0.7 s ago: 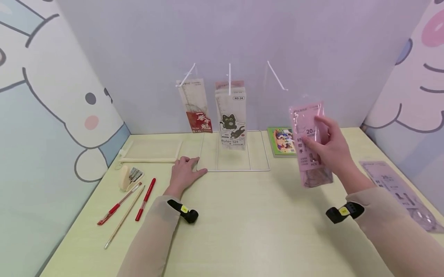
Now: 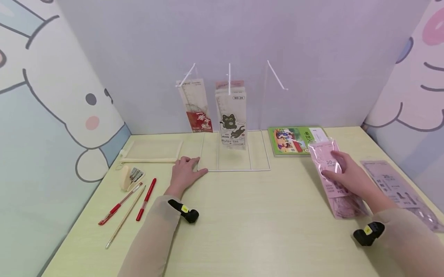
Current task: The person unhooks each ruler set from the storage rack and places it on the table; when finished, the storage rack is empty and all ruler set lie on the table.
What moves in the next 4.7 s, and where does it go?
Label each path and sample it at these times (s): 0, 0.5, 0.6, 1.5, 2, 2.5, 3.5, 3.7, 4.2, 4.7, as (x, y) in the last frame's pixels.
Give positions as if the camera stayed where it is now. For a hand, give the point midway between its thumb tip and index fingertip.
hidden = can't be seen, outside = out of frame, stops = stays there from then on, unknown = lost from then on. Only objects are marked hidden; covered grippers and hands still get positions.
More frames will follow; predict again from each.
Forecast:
pink ruler set packet: (336, 179) (357, 190) (359, 189) (364, 190) (359, 187) stops
white ruler set with black cat: (232, 120) (232, 120) (232, 120) (232, 120) (232, 120) (232, 120) (232, 120) (232, 120) (235, 129) (241, 136)
right hand: (332, 160) (346, 172) (348, 173) (354, 178) (344, 169) (294, 152) (235, 130) (233, 127) (238, 123) (242, 127)

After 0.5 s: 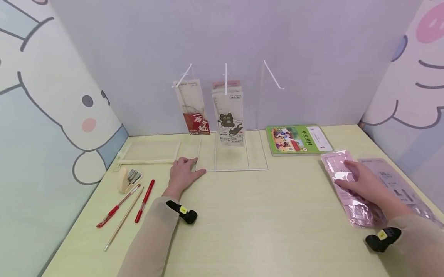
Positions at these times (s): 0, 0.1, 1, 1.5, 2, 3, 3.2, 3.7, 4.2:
white ruler set with black cat: (229, 119) (229, 119) (229, 119) (229, 119) (229, 119) (229, 119) (229, 120) (233, 129) (239, 136)
right hand: (344, 170) (346, 172) (351, 177) (342, 167) (292, 151) (232, 130) (231, 127) (235, 123) (240, 127)

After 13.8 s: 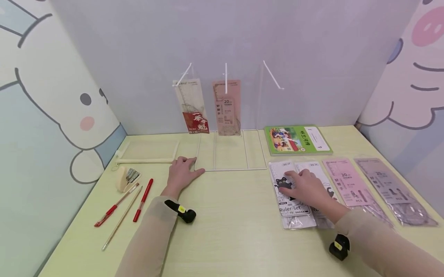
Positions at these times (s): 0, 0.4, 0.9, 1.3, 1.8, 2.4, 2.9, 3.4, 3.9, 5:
pink ruler set packet: (228, 108) (228, 108) (228, 108) (228, 108) (228, 108) (228, 107) (236, 112) (240, 120) (242, 128) (251, 153)
right hand: (284, 183) (285, 184) (277, 166) (255, 141) (239, 117) (229, 105) (238, 102) (239, 108) (242, 117) (254, 143)

